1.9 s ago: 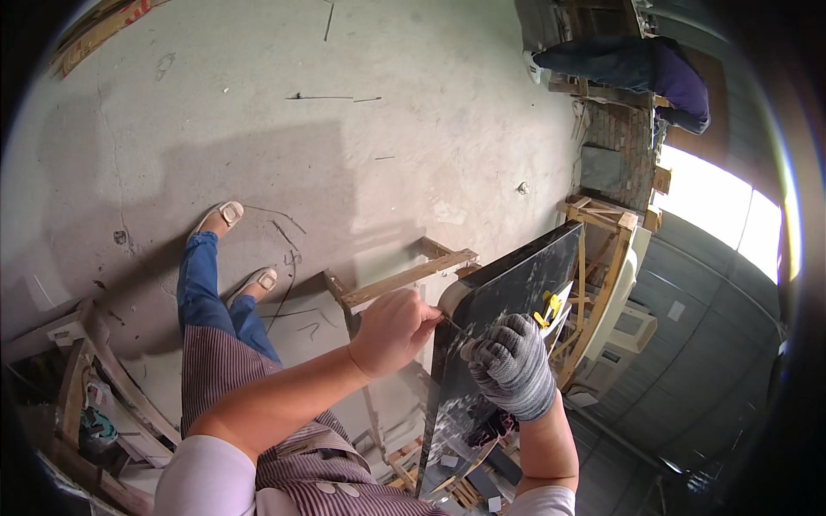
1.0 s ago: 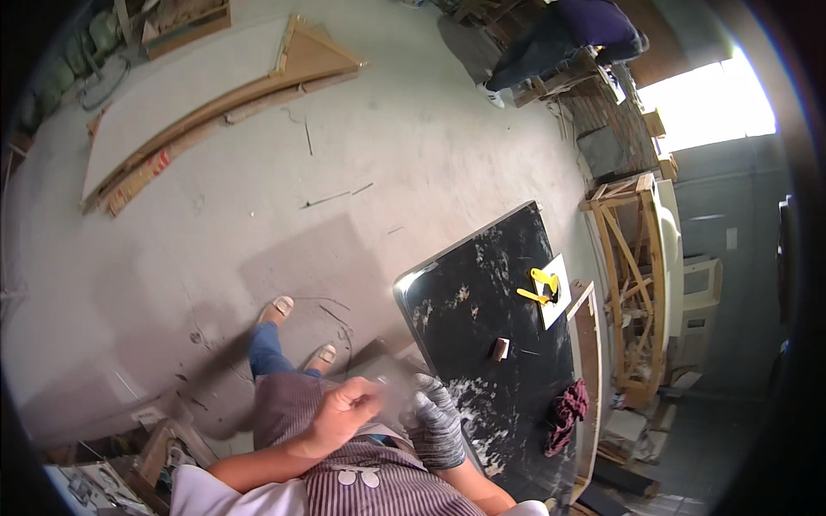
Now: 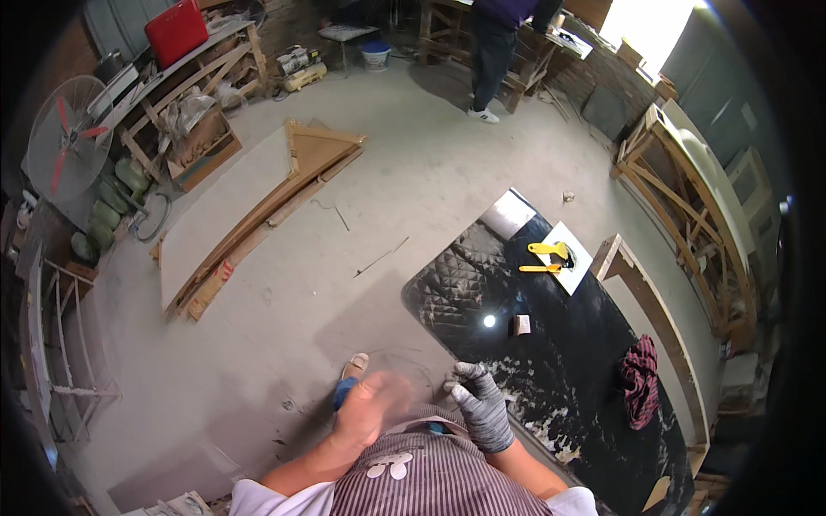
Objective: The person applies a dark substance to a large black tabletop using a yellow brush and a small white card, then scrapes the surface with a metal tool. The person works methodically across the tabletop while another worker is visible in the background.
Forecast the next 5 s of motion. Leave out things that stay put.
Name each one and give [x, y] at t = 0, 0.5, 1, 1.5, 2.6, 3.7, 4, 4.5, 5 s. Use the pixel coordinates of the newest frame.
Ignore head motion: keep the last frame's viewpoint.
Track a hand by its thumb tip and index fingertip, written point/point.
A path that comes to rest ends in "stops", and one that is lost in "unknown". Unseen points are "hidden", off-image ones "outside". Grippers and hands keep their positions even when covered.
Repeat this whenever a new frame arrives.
thin metal blade: hidden hidden hidden hidden hidden hidden [519, 366] [541, 367] [557, 359]
white square card with dark paste: [564, 258] [564, 258] [564, 258] [564, 258] [564, 258] [564, 258] [564, 258] [564, 258] [547, 267]
yellow plastic scraper: [549, 249] [549, 249] [549, 249] [549, 249] [549, 249] [549, 249] [549, 249] [549, 249] [529, 259]
left hand: [398, 385]/[403, 386] [408, 415]/[416, 424] [400, 428]/[393, 435] [370, 424]/[383, 425] [358, 403]/[363, 399] [457, 372]/[467, 374] [487, 360]/[489, 342] [512, 249]/[509, 246] [543, 237]/[529, 230]
right hand: [457, 385]/[457, 368] [395, 385]/[396, 379] [388, 381]/[391, 384] [422, 412]/[416, 396] [407, 424]/[406, 412] [448, 389]/[446, 376] [514, 383]/[518, 377] [535, 384]/[546, 382] [503, 379]/[504, 377]

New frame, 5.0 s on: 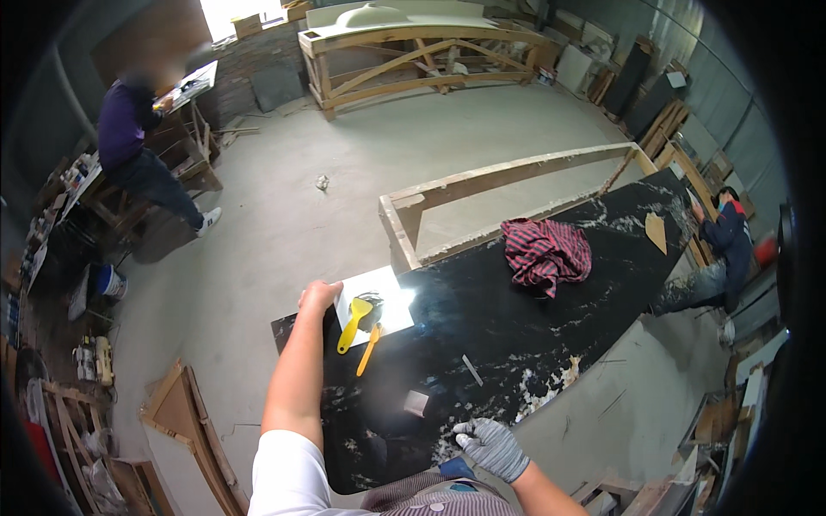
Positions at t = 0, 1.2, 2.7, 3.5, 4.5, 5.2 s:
white square card with dark paste: [372, 306] [259, 400] [526, 507] outside outside outside
yellow plastic scraper: [354, 322] [272, 434] [558, 494] [458, 468] [385, 457] [496, 414]
orange-yellow utility knife: [368, 351] [369, 339] [600, 470] [490, 474] [408, 458] [518, 420]
left hand: [340, 285]/[327, 291] [239, 418]/[239, 397] outside/[490, 513] outside outside outside
right hand: [459, 439]/[458, 433] [372, 348]/[389, 339] [570, 468]/[559, 468] [488, 454]/[473, 448] [409, 433]/[408, 429] [519, 405]/[519, 395]

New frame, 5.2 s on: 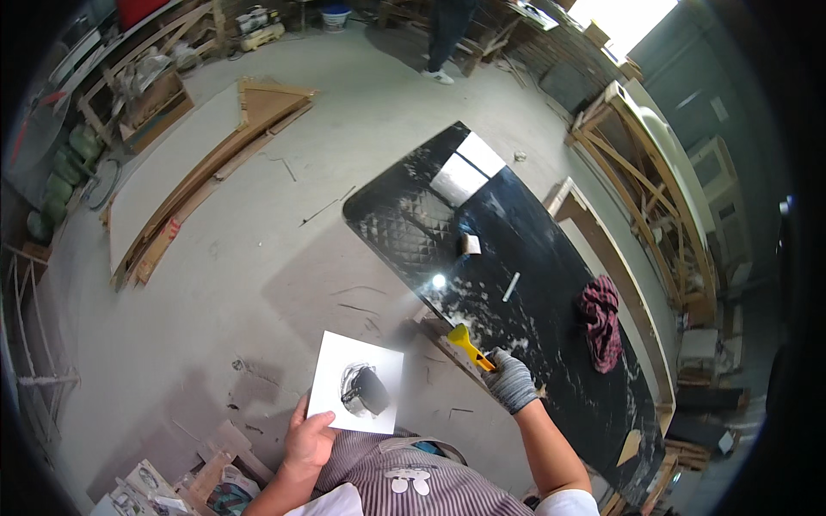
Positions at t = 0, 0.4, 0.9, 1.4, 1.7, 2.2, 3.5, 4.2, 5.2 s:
white square card with dark paste: [356, 383] [386, 392] [399, 404] [387, 396] [380, 393] [421, 406] [491, 432] [360, 405] [301, 407]
yellow plastic scraper: [469, 346] [456, 406] [423, 427] [474, 365] [479, 364] [512, 412] [531, 460] [402, 430] [347, 430]
orange-yellow utility knife: [483, 361] [495, 423] [455, 436] [487, 385] [490, 382] [520, 429] [548, 474] [483, 394] [374, 229]
left hand: [328, 416]/[328, 387] [350, 423]/[353, 391] [360, 437]/[368, 399] [344, 422]/[356, 388] [337, 420]/[348, 383] [376, 431]/[388, 396] [463, 463]/[468, 421] [320, 441]/[331, 396] [270, 447]/[277, 405]
right hand: [480, 367]/[489, 363] [475, 430]/[477, 429] [440, 447]/[443, 446] [485, 391]/[490, 384] [488, 388]/[494, 381] [518, 432]/[522, 432] [537, 477]/[539, 466] [480, 415]/[466, 402] [389, 249]/[379, 224]

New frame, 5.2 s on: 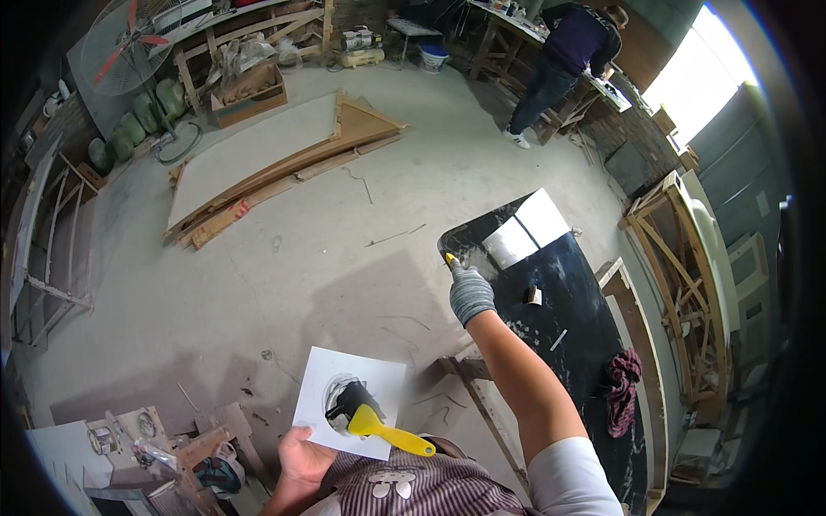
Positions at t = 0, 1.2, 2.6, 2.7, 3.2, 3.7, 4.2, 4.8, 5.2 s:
white square card with dark paste: [350, 401] [399, 399] [504, 455] [505, 457] [518, 483] [528, 493] [565, 509] outside outside
yellow plastic scraper: [388, 432] [423, 438] [498, 490] [499, 491] [511, 512] outside outside outside outside
orange-yellow utility knife: [452, 262] [506, 378] [550, 490] [550, 489] [554, 496] outside outside outside outside
left hand: [307, 430]/[323, 394] [353, 415]/[377, 381] [478, 470]/[491, 437] [479, 472]/[492, 439] [494, 504]/[508, 468] [509, 508]/[520, 478] outside/[560, 497] outside outside
right hand: [460, 283]/[456, 259] [514, 402]/[508, 377] [549, 507]/[552, 486] [549, 508]/[552, 487] [555, 512]/[557, 493] outside outside outside outside

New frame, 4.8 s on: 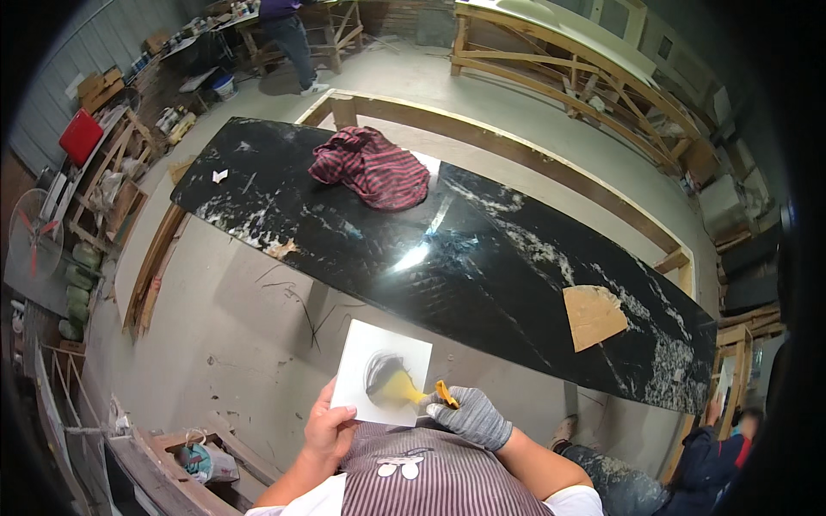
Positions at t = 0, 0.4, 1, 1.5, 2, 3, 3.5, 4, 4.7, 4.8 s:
white square card with dark paste: [382, 373] [344, 385] [321, 397] [328, 387] [348, 380] [432, 404] [484, 404] [476, 404] [469, 409] [471, 411]
yellow plastic scraper: [410, 392] [423, 354] [392, 302] [443, 335] [506, 376] [564, 395] [505, 416] [531, 402] [563, 377] [571, 381]
orange-yellow utility knife: [447, 395] [442, 378] [401, 316] [451, 346] [519, 389] [575, 404] [531, 420] [559, 402] [575, 382] [583, 386]
left hand: [350, 410]/[352, 371] [321, 418]/[317, 387] [300, 430]/[297, 402] [302, 419]/[304, 390] [309, 404]/[320, 373] [392, 435]/[395, 400] [446, 436]/[453, 394] [441, 433]/[445, 394] [432, 440]/[432, 403] [433, 441]/[433, 405]
right hand: [427, 407]/[424, 405] [434, 388]/[428, 372] [412, 321]/[412, 306] [458, 353]/[462, 340] [514, 391]/[520, 386] [568, 409]/[573, 410] [527, 429]/[524, 421] [553, 415]/[550, 412] [577, 388]/[580, 382] [583, 392]/[586, 387]

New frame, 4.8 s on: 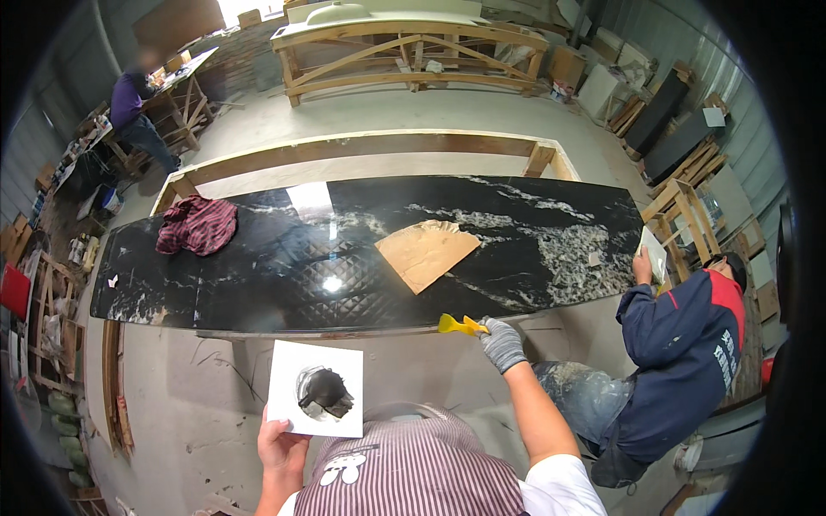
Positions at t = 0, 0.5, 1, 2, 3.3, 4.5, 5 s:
white square card with dark paste: [316, 388] [318, 386] [317, 380] [318, 380] [215, 422] [212, 417] [213, 405]
yellow plastic scraper: [458, 325] [522, 331] [544, 317] [489, 344] [243, 432] [239, 428] [241, 423]
orange-yellow utility knife: [475, 325] [536, 331] [555, 333] [515, 355] [255, 331] [243, 325] [284, 328]
left hand: [282, 423]/[281, 393] [280, 419]/[281, 389] [276, 410]/[281, 387] [281, 413]/[290, 382] [202, 454]/[205, 430] [196, 448]/[201, 425] [194, 436]/[200, 410]
right hand: [477, 330]/[481, 324] [535, 339]/[543, 338] [541, 327]/[537, 328] [493, 360]/[489, 356] [262, 335]/[269, 328] [249, 329]/[260, 322] [291, 330]/[303, 323]

